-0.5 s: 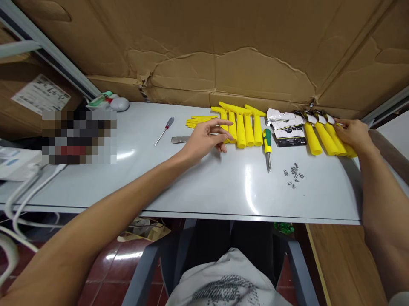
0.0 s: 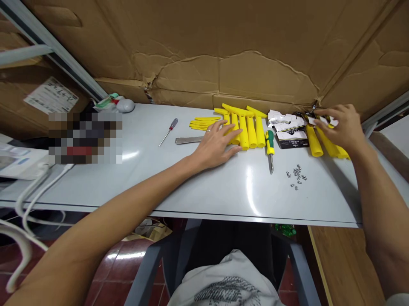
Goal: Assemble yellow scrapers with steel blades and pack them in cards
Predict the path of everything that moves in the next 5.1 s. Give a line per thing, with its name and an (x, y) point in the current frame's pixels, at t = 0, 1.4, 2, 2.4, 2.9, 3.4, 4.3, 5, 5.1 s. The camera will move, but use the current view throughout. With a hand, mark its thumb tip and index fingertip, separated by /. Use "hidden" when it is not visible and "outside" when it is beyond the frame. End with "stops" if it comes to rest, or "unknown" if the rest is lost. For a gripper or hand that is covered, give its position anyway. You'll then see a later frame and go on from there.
yellow scraper handle: (260, 129) (267, 122) (297, 93) (321, 89) (267, 106) (243, 112) (231, 161) (225, 165) (225, 165)
stack of steel blades: (190, 140) (190, 140) (190, 140) (190, 140) (190, 140) (190, 140) (190, 140) (201, 141) (201, 141)
left hand: (238, 146)/(240, 130) (239, 140)/(242, 126) (243, 145)/(244, 125) (258, 149)/(258, 132) (260, 145)/(258, 124) (255, 112)/(264, 118) (235, 161)/(233, 164) (209, 152)/(207, 143) (206, 150)/(202, 142)
right hand: (323, 119)/(324, 112) (277, 127)/(267, 120) (325, 104)/(322, 99) (333, 105)/(336, 107) (295, 127)/(294, 114) (251, 171)/(249, 139) (255, 176)/(249, 145) (251, 186)/(244, 157) (251, 186)/(244, 157)

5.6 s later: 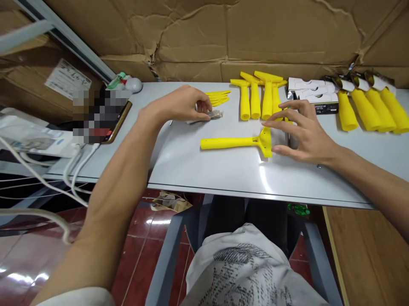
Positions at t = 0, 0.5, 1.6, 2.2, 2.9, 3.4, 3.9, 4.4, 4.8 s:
steel scraper blade: (208, 116) (209, 108) (275, 125) (277, 139) (276, 155) (280, 146) (296, 116) (264, 138) (261, 143)
left hand: (212, 120)/(209, 116) (220, 109)/(213, 110) (272, 140)/(259, 140) (275, 166)/(262, 164) (280, 173)/(270, 172) (283, 167)/(268, 172) (263, 141)/(261, 138) (250, 143)/(251, 139) (246, 143)/(247, 141)
right hand: (268, 151)/(260, 126) (283, 125)/(273, 123) (286, 122)/(286, 129) (286, 128)/(285, 140) (273, 155)/(276, 147) (273, 154)/(284, 146) (293, 123)/(288, 126) (269, 148)/(262, 142) (268, 154)/(260, 146)

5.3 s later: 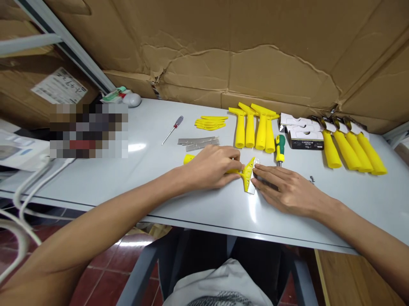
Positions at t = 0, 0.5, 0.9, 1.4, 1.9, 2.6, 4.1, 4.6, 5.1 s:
yellow scraper handle: (230, 171) (223, 167) (223, 167) (223, 167) (223, 167) (223, 167) (224, 168) (222, 167) (220, 166)
steel scraper blade: (253, 176) (257, 179) (257, 181) (259, 177) (259, 177) (259, 177) (259, 177) (259, 177) (262, 172)
yellow clamp plate: hidden hidden hidden (210, 124) (240, 119) (263, 164) (254, 173) (253, 171) (252, 171)
left hand: (239, 173)/(238, 172) (208, 132)/(206, 132) (207, 126)/(207, 121) (208, 126)/(207, 122) (240, 138)/(227, 124) (266, 187)/(262, 156) (250, 183)/(246, 174) (247, 177)/(247, 169) (246, 174)/(251, 171)
right hand: (262, 187)/(253, 180) (264, 187)/(257, 183) (264, 184)/(258, 182) (277, 165)/(271, 164) (282, 166)/(274, 147) (261, 185)/(263, 154) (253, 194)/(254, 174) (253, 191)/(257, 174) (257, 196)/(253, 173)

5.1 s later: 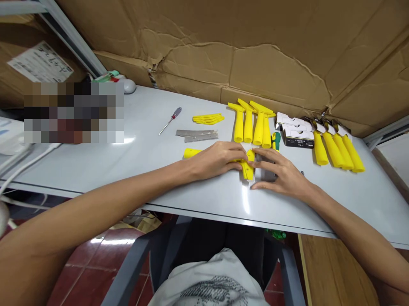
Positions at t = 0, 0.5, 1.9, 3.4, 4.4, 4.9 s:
yellow scraper handle: (219, 159) (236, 169) (235, 170) (230, 166) stops
yellow clamp plate: (249, 165) (256, 167) (253, 166) (261, 157) (267, 154) (267, 155)
left hand: (244, 167)/(248, 165) (255, 173)/(255, 165) (254, 168)/(250, 162) (239, 177)/(248, 165) (241, 166)/(250, 159) (244, 169)/(252, 161)
right hand: (252, 188)/(249, 167) (257, 171)/(260, 167) (261, 166)/(257, 163) (269, 161)/(268, 163) (263, 168)/(256, 163) (265, 168)/(255, 166)

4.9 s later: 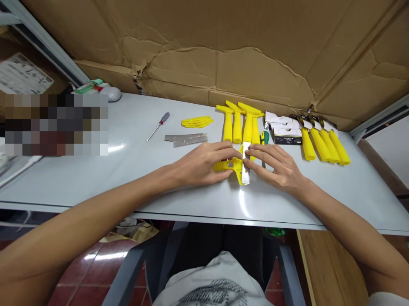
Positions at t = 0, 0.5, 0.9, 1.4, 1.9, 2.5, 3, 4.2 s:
yellow scraper handle: (220, 166) (221, 169) (222, 171) (226, 158) (214, 156) (216, 151) (211, 152) (214, 157)
steel scraper blade: (246, 163) (247, 173) (248, 170) (244, 157) (242, 149) (242, 144) (246, 146) (252, 152)
yellow clamp plate: (255, 153) (256, 153) (254, 155) (252, 157) (246, 167) (270, 139) (274, 137) (247, 148)
left hand: (233, 169)/(241, 160) (234, 172)/(241, 166) (233, 171)/(245, 170) (224, 162)/(242, 160) (219, 154)/(239, 151) (215, 149)/(239, 147) (222, 151)/(244, 149) (231, 168)/(251, 167)
right hand: (254, 167)/(244, 165) (253, 173)/(245, 174) (252, 171)/(248, 173) (256, 157)/(254, 158) (252, 166)/(250, 165) (272, 141)/(278, 125) (269, 137)/(278, 126) (244, 163)/(252, 172)

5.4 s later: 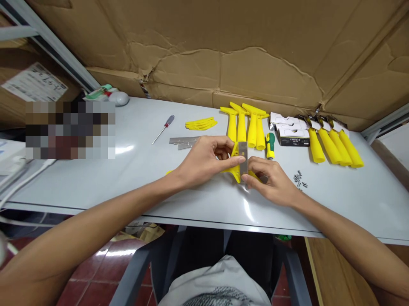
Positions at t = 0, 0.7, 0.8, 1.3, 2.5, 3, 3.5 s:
yellow clamp plate: (253, 173) (248, 162) (247, 162) (244, 164) (244, 166) (241, 166) (239, 165)
left hand: (248, 160)/(236, 158) (240, 159)/(236, 160) (240, 159)/(237, 159) (243, 162)/(240, 159) (242, 161)/(243, 161) (244, 164)/(244, 160) (242, 161)/(238, 168)
right hand: (242, 177)/(249, 185) (244, 167)/(251, 166) (242, 166)/(250, 170) (239, 168)/(244, 176) (239, 170)/(242, 176) (239, 170)/(244, 177) (245, 167)/(244, 176)

